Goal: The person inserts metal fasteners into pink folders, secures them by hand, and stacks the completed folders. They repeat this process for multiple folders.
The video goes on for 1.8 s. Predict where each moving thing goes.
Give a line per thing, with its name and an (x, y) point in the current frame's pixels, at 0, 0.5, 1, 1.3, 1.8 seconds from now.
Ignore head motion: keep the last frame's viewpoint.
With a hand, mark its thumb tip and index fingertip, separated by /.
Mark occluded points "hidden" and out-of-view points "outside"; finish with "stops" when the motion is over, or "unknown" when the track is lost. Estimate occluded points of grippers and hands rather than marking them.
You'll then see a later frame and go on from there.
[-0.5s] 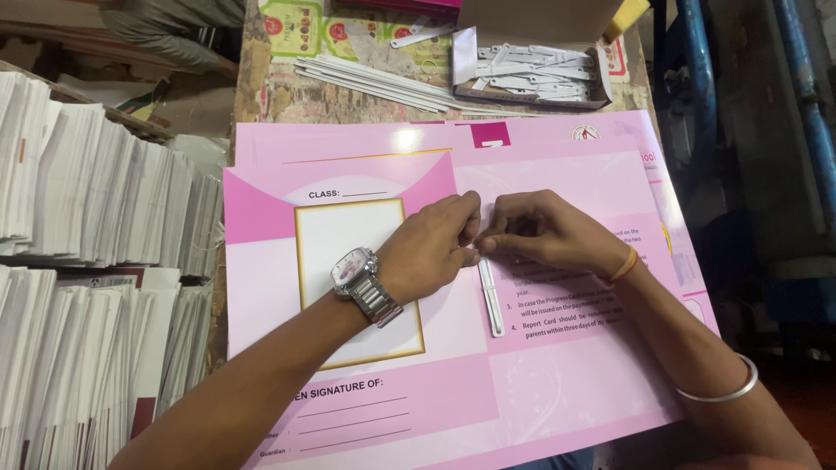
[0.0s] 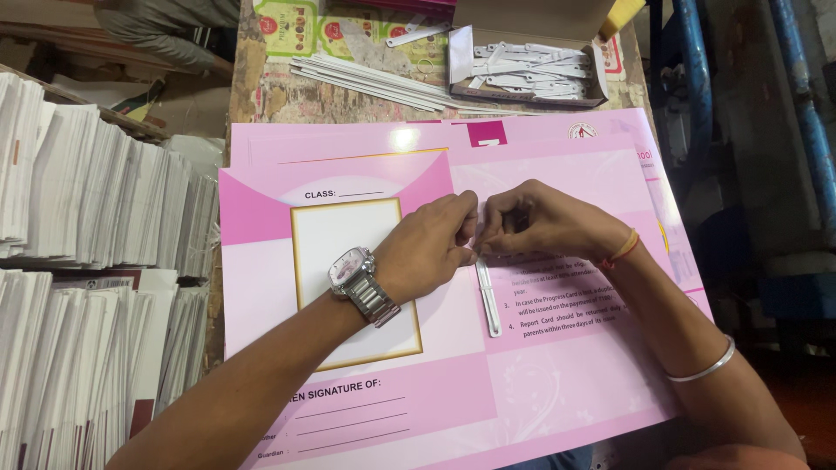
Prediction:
right hand: (486, 254)/(497, 250) (494, 254)/(491, 250) (491, 245)/(481, 236) (495, 263)/(477, 245) (506, 251)/(484, 246)

